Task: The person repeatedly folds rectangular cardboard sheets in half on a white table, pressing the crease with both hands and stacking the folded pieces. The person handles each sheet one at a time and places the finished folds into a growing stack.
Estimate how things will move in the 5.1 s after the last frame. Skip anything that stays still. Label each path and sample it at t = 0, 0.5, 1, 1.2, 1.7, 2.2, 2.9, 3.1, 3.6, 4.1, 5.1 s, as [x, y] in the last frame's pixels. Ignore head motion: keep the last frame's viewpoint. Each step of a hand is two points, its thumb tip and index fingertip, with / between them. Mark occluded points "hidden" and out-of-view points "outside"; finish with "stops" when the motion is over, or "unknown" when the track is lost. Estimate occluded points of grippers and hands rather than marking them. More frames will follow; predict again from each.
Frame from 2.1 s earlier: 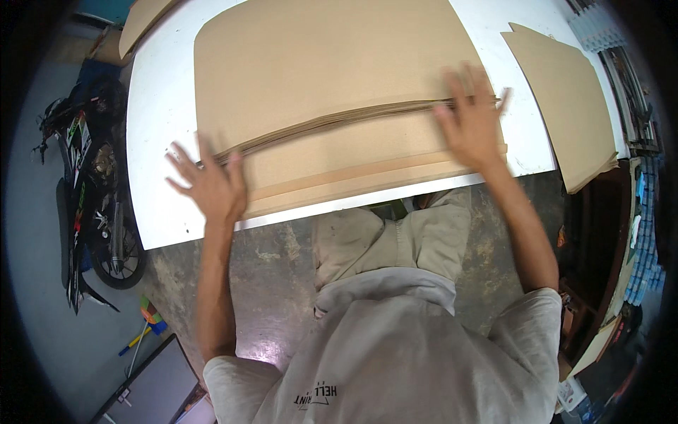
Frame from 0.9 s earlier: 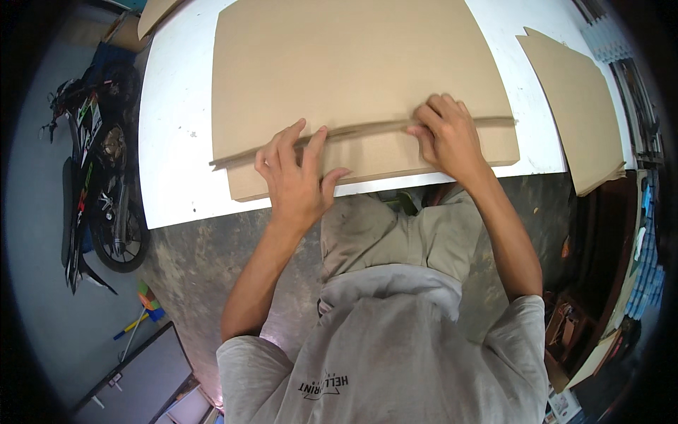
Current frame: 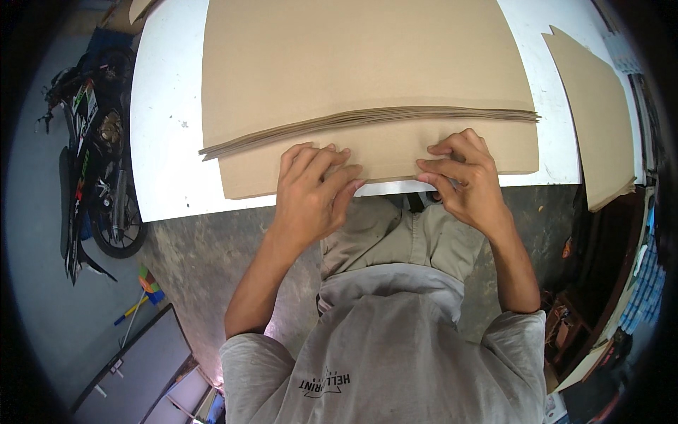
brown cardboard sheet: [383, 151] [383, 147] [363, 144] [360, 147] [394, 140] [412, 135] [342, 149] [334, 148] [361, 144] [416, 147] [414, 141]
left hand: [355, 184]/[355, 169] [350, 176]/[351, 148] [363, 156]/[325, 86] [328, 127]/[287, 80] [320, 128]/[289, 80] [319, 125]/[294, 81] [299, 133]/[272, 94] [276, 132]/[248, 93] [293, 125]/[262, 84] [466, 185]/[469, 163] [486, 152]/[485, 137]
right hand: [427, 177]/[424, 166] [425, 169]/[427, 156] [374, 117]/[379, 66] [377, 122]/[386, 73] [449, 114]/[460, 69] [481, 104]/[491, 76] [383, 123]/[389, 80] [381, 121]/[389, 77] [365, 135]/[378, 89] [507, 180]/[509, 168] [512, 148]/[531, 142]

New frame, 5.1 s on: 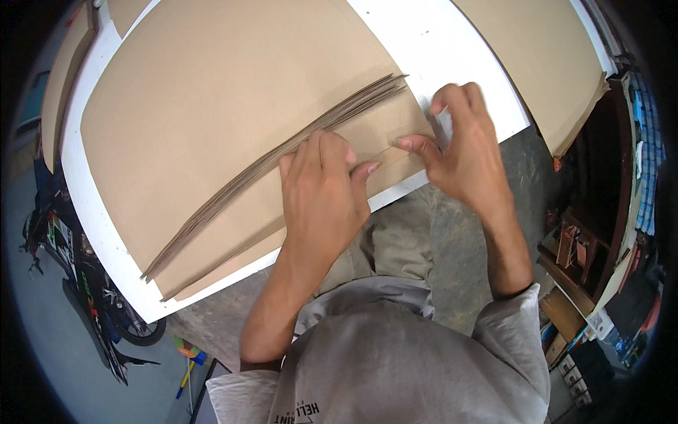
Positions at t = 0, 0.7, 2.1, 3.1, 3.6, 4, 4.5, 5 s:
bunch of folded brown cardboard sheets: [228, 90] [228, 90] [202, 102] [210, 133] [209, 134] [282, 69] [493, 10] [522, 1]
brown cardboard sheet: [270, 207] [261, 206] [239, 217] [262, 239] hidden hidden hidden hidden
left hand: [366, 163]/[352, 151] [372, 153]/[347, 140] [161, 238]/[138, 227] [236, 256]/[212, 249] [199, 280]/[189, 283] [264, 288]/[236, 281] [258, 262]/[232, 249] [269, 260]/[248, 249]
right hand: [405, 135]/[429, 114] [344, 70]/[368, 26] [258, 146]/[260, 93] [299, 216]/[301, 209] [302, 217]/[313, 174] [396, 152]/[416, 99] [570, 74]/[574, 82] [492, 78]/[512, 59]

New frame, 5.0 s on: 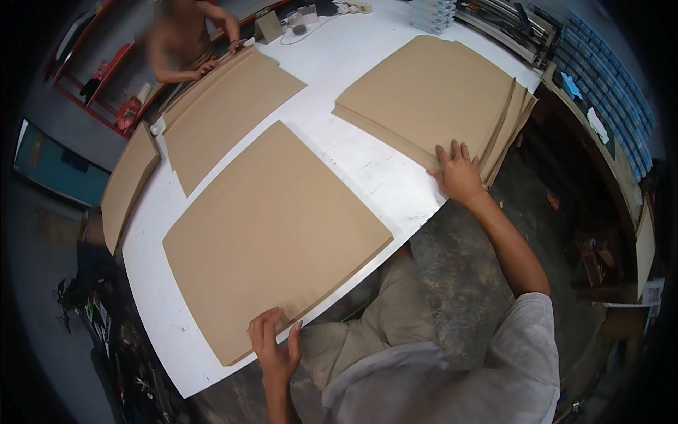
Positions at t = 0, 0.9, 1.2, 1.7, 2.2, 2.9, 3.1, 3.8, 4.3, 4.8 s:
brown cardboard sheet: [270, 235] [246, 252] [260, 245] [258, 249] [243, 262] [244, 266] [244, 264] [257, 246] [267, 241] [246, 251]
left hand: [296, 324]/[282, 312] [251, 359]/[221, 340] [247, 362]/[221, 341] [244, 364]/[219, 343] [293, 326]/[282, 316] [288, 322]/[285, 319] [282, 312]/[262, 292] [296, 311]/[279, 297] [343, 263]/[325, 243] [326, 288]/[294, 264]
right hand: [434, 170]/[443, 146] [398, 244]/[388, 219] [396, 242]/[387, 222] [329, 309]/[315, 294] [327, 299]/[318, 291] [325, 296]/[319, 293] [322, 291]/[305, 284] [388, 257]/[379, 251] [374, 255]/[355, 239] [341, 221]/[332, 191]

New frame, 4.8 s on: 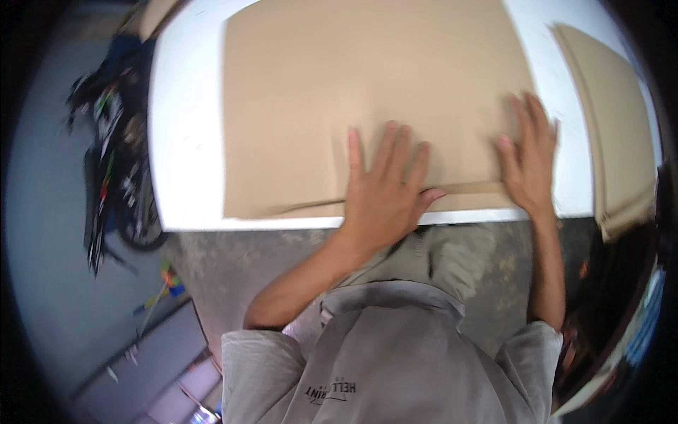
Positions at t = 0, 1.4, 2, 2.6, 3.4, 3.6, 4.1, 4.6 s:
brown cardboard sheet: [376, 85] [363, 87] [463, 104] [610, 121] [616, 136] stops
left hand: [433, 194]/[418, 141] [286, 179]/[266, 141] [400, 262]/[407, 252] [341, 205]/[341, 185] [273, 215]/[249, 173] [264, 221]/[243, 175] [263, 219]/[242, 176] [396, 211]/[396, 195]
right hand: [499, 137]/[513, 99] [526, 121]/[544, 95] [509, 183]/[519, 173] [632, 182]/[643, 196] [514, 210]/[541, 168] [515, 210]/[535, 160] [515, 207]/[531, 165] [468, 208]/[467, 192]

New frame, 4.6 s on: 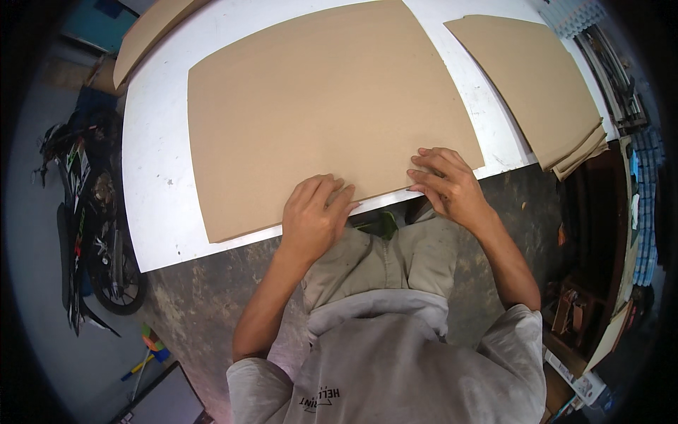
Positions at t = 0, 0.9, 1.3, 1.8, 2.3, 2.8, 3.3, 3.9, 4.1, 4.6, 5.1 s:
thin stack of brown cardboard sheets: [326, 111] [330, 118] [331, 115] [334, 117] [339, 119] [347, 116] [354, 114] [351, 116] [353, 115] [346, 110] [341, 108]
left hand: [353, 207]/[349, 190] [351, 212]/[346, 198] [353, 209]/[349, 193] [356, 211]/[353, 196] [386, 209]/[385, 191] [398, 199]/[398, 187] [397, 199]/[397, 185] [414, 187]/[411, 182] [411, 183]/[407, 171] [398, 173]/[391, 136] [384, 192]/[378, 184]
right hand: [417, 188]/[411, 173] [413, 192]/[411, 183] [416, 191]/[414, 180] [419, 193]/[415, 183] [412, 200]/[412, 187] [440, 191]/[446, 179] [438, 195]/[443, 180] [445, 188]/[446, 175] [444, 183]/[446, 173] [406, 126]/[413, 93] [400, 125]/[416, 90]

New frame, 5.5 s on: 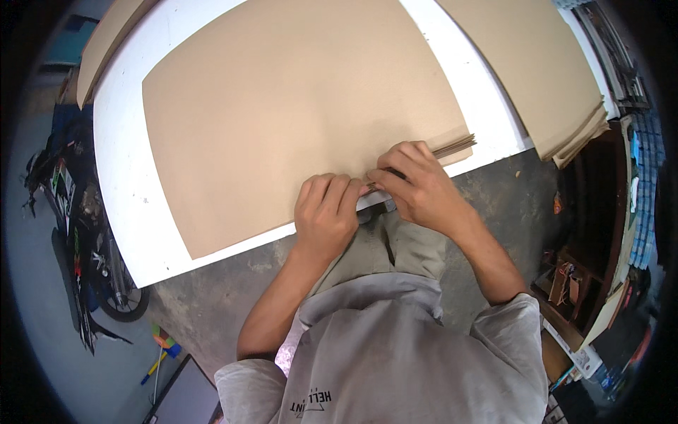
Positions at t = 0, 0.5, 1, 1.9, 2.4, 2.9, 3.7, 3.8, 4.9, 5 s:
thin stack of brown cardboard sheets: [297, 106] [290, 112] [279, 117] [270, 128] [266, 124] [271, 124] [254, 143] [256, 142] [256, 135] [256, 133]
left hand: [360, 188]/[359, 182] [298, 217]/[294, 205] [308, 219]/[301, 209] [299, 205]/[275, 172] [293, 210]/[262, 187] [281, 183]/[254, 158] [262, 239]/[251, 229] [261, 241]/[252, 230] [251, 214]/[226, 195] [241, 205]/[214, 186]
right hand: [387, 185]/[376, 171] [397, 188]/[386, 175] [340, 213]/[327, 200] [327, 197]/[322, 189] [289, 150]/[290, 103] [290, 153]/[291, 105] [284, 235]/[271, 217] [283, 237]/[271, 222] [271, 202]/[276, 178] [270, 202]/[276, 177]

